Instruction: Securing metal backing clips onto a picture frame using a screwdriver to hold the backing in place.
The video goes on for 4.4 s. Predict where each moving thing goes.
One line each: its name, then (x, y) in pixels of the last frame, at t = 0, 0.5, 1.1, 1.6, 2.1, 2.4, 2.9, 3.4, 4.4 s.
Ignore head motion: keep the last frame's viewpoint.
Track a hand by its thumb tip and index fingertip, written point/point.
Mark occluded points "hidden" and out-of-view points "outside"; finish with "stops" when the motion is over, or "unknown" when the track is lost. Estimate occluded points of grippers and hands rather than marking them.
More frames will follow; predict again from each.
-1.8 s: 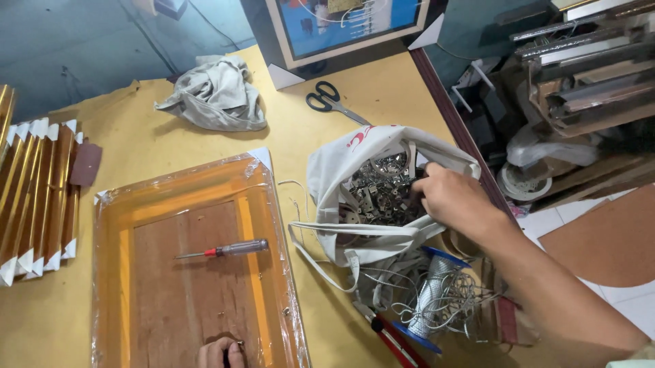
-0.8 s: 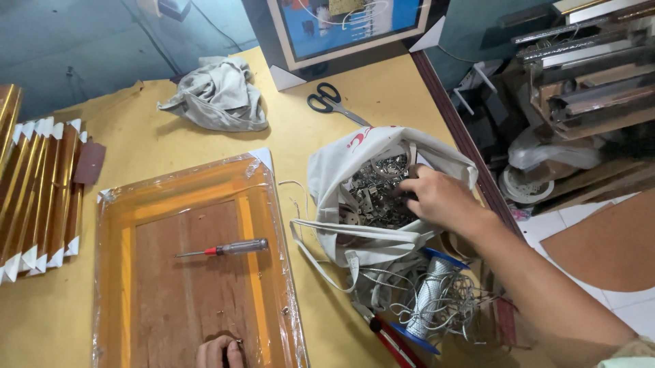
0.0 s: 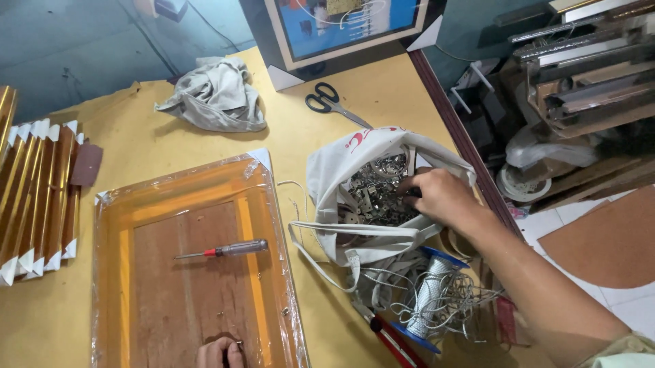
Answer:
small silver metal hanger clip: hidden hidden (396, 185) (400, 206) (287, 301) (230, 349) hidden hidden hidden
small dark metal clip: (238, 342) (239, 344) (240, 341) (239, 342) (237, 344) (233, 351) (226, 365) (230, 366) (228, 355)
left hand: (232, 346)/(235, 343) (232, 347)/(235, 345) (232, 343)/(238, 344) (232, 346)/(237, 349) (236, 344)/(226, 329) (204, 343)/(209, 345) outside/(222, 365) outside (221, 364)/(224, 360)
right hand: (404, 204)/(398, 194) (400, 210)/(403, 200) (405, 195)/(393, 174) (404, 210)/(406, 197) (265, 315)/(266, 303) (252, 352)/(242, 345) (234, 367)/(225, 367) (242, 364)/(235, 360) (233, 356)/(235, 364)

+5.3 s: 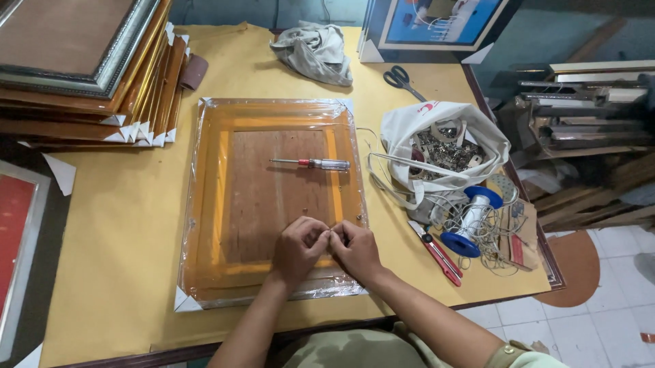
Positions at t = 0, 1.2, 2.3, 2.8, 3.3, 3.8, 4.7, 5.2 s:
small dark metal clip: (330, 230) (307, 215) hidden hidden hidden hidden hidden hidden
left hand: (326, 234)/(327, 232) (301, 217)/(307, 215) (317, 222)/(317, 219) (317, 221)/(319, 219) (320, 226)/(320, 223) stops
right hand: (332, 235)/(331, 238) (320, 232)/(323, 227) (326, 227)/(325, 220) (326, 227)/(324, 218) (327, 229)/(323, 224) (331, 226)/(327, 222) (329, 225)/(325, 221) (327, 227)/(321, 226)

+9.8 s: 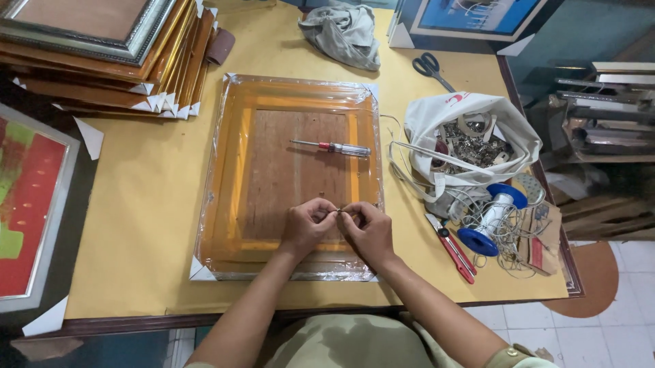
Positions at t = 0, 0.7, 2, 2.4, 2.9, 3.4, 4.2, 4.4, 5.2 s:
left hand: (335, 215)/(336, 211) (332, 210)/(337, 210) (332, 209)/(333, 207) (326, 201)/(325, 200) (328, 201)/(326, 199) (330, 201)/(329, 201) stops
right hand: (344, 215)/(344, 212) (340, 219)/(341, 216) (361, 192)/(357, 185) (358, 175)/(362, 174) (351, 181)/(354, 183) (347, 197)/(344, 190) (346, 200)/(344, 193) (347, 201)/(343, 194) (337, 204)/(339, 198)

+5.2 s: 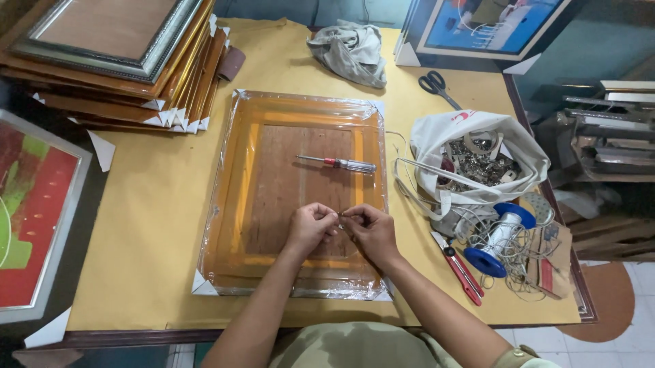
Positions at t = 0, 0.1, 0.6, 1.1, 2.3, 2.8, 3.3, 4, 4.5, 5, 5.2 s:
left hand: (336, 218)/(335, 218) (335, 217)/(335, 216) (335, 216)/(336, 214) (333, 217)/(335, 217) (332, 221)/(334, 220) (334, 220)/(336, 220) (336, 221)/(335, 218) (333, 219)/(335, 216) (333, 219)/(334, 217) (333, 223)/(334, 218) (341, 233)/(337, 220)

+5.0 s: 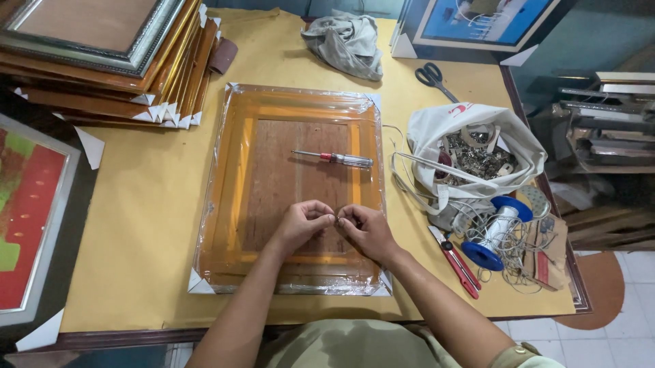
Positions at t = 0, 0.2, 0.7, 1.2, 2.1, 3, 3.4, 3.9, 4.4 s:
small dark metal clip: (337, 218) (339, 221) (339, 217) (347, 208) (330, 206) (317, 200) (314, 200) (312, 201) (319, 202)
left hand: (331, 220)/(332, 214) (339, 230)/(336, 216) (337, 224)/(334, 215) (339, 223)/(337, 206) (327, 212)/(329, 211) (315, 205)/(319, 197) (311, 208)/(313, 200) (308, 209)/(310, 200) (314, 207)/(315, 198)
right hand: (339, 220)/(336, 217) (340, 220)/(337, 216) (342, 219)/(339, 216) (350, 211)/(346, 215) (373, 227)/(374, 227) (492, 159)/(477, 160) (483, 168)/(480, 162) (507, 143)/(500, 146) (502, 156)/(497, 153)

